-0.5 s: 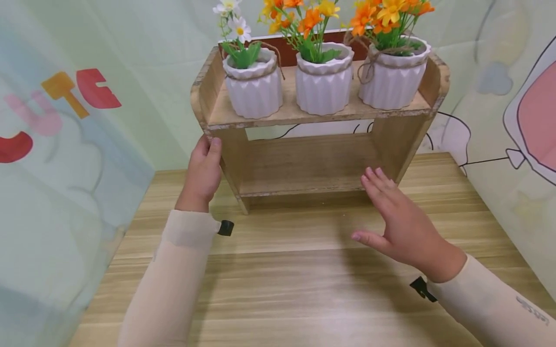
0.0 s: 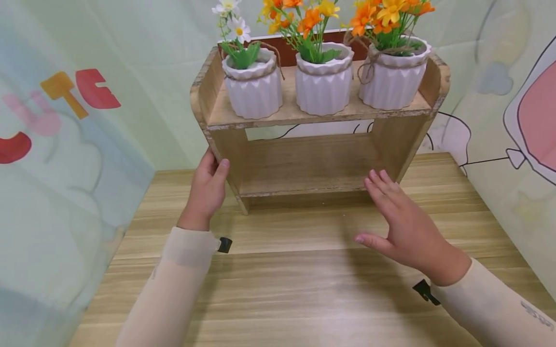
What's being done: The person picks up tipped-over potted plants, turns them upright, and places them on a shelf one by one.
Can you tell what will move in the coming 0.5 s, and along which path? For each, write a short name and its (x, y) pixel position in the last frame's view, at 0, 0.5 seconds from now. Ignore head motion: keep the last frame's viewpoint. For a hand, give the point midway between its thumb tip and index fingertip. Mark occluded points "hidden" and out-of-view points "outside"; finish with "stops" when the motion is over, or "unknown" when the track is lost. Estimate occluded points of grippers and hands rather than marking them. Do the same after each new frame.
left hand: (215, 147) (215, 162)

